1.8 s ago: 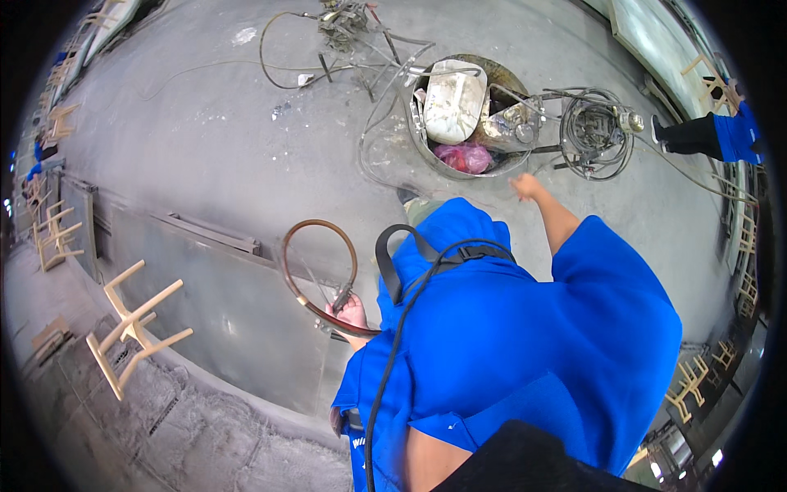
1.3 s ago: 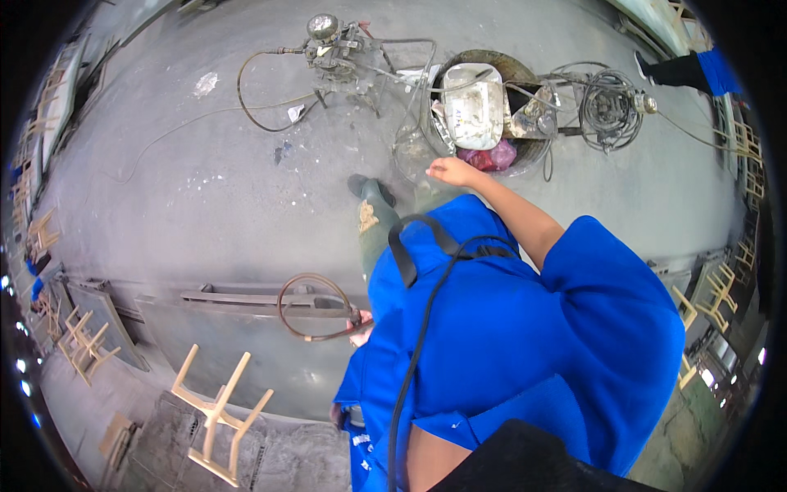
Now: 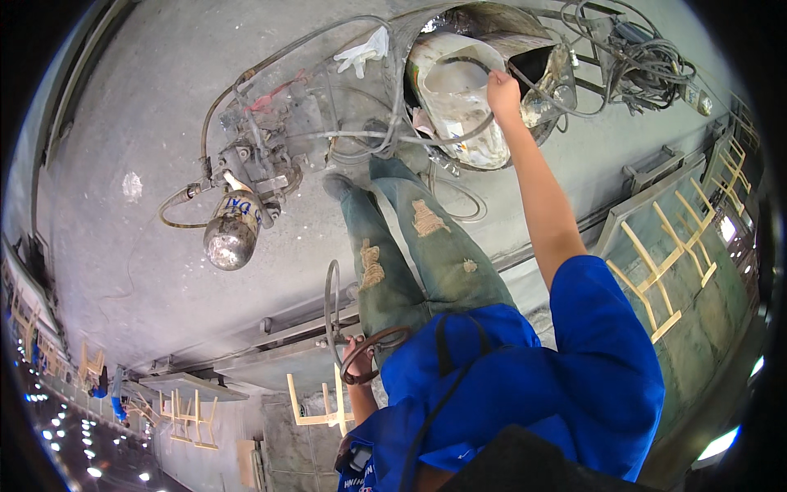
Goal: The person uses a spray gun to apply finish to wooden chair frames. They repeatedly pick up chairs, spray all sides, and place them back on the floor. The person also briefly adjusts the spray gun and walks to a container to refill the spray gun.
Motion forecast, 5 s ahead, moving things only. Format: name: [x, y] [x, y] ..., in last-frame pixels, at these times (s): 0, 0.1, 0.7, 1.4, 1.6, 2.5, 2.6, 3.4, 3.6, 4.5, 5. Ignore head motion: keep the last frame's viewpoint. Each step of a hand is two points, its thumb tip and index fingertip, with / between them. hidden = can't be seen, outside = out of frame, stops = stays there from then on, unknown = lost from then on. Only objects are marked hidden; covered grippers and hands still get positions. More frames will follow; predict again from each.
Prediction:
metal spray gun with hoses: [349, 348] [347, 347] [346, 343] [346, 337] [338, 340] [286, 319] [282, 320] [291, 309] [299, 303] [321, 310] [543, 340]
black suction hose with blue filter: [497, 98] [512, 111] [541, 134] [358, 140] [311, 127] [284, 137] [282, 136] [308, 104] [408, 76] [428, 132] [428, 132]
left hand: [348, 343]/[351, 335] [346, 339]/[349, 334] [343, 338]/[347, 332] [339, 335]/[345, 332] [334, 336]/[341, 335] [295, 324]/[291, 318] [291, 325]/[288, 319] [303, 318]/[295, 311] [316, 312]/[309, 306] [346, 315]/[342, 302] [523, 358]/[533, 345]
right hand: [492, 73]/[495, 69] [508, 87]/[512, 81] [532, 142]/[542, 127] [347, 182]/[361, 140] [303, 169]/[315, 130] [282, 177]/[289, 144] [280, 179]/[286, 149] [310, 175]/[325, 124] [397, 113]/[414, 89] [385, 345]/[383, 330] [541, 398]/[549, 372]

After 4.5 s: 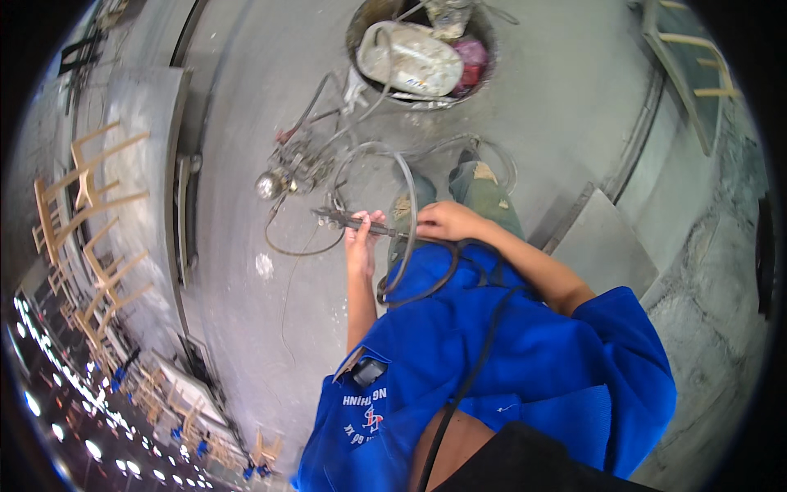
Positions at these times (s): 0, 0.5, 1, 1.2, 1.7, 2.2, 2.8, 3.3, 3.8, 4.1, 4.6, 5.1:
metal spray gun with hoses: [348, 220] [562, 130] [677, 171] [695, 173] [688, 76] hidden hidden hidden hidden hidden hidden hidden
left hand: [370, 218]/[368, 213] [578, 175]/[578, 155] [646, 185]/[652, 171] [635, 126]/[632, 117] [611, 29]/[604, 26] unknown
right hand: [418, 235]/[415, 225] [644, 212]/[624, 169] [678, 164]/[680, 169] [695, 162]/[692, 168] [686, 64]/[689, 80] [681, 90]/[676, 90] [662, 46]/[662, 53] [675, 41]/[673, 48] [679, 36]/[672, 36] unknown

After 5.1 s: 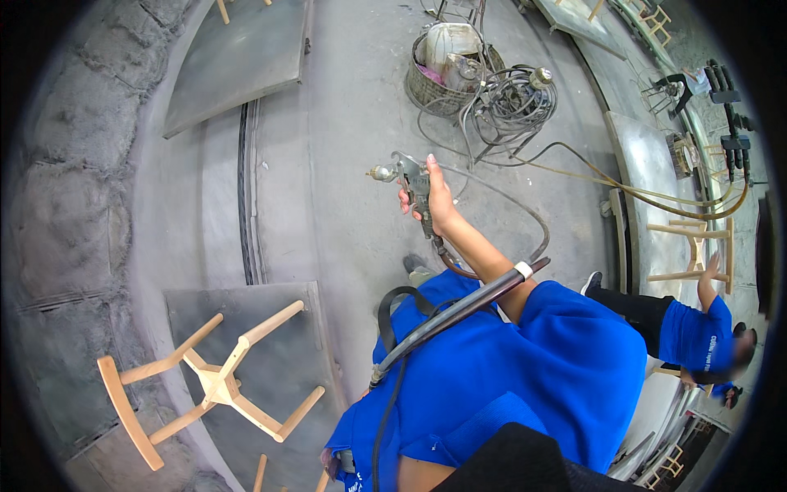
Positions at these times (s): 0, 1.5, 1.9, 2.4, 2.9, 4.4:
metal spray gun with hoses: [413, 182] [496, 285] [537, 287] [554, 306] [550, 324] [466, 398]
left hand: [340, 421]/[343, 421] [360, 436]/[364, 438] [372, 442]/[375, 444] [396, 442]/[397, 446] [396, 466]/[400, 469] [407, 474]/[412, 475]
right hand: [432, 156]/[399, 184] [518, 267]/[483, 283] [559, 276]/[523, 285] [572, 292]/[544, 306] [569, 308]/[537, 322] [490, 386]/[451, 395]

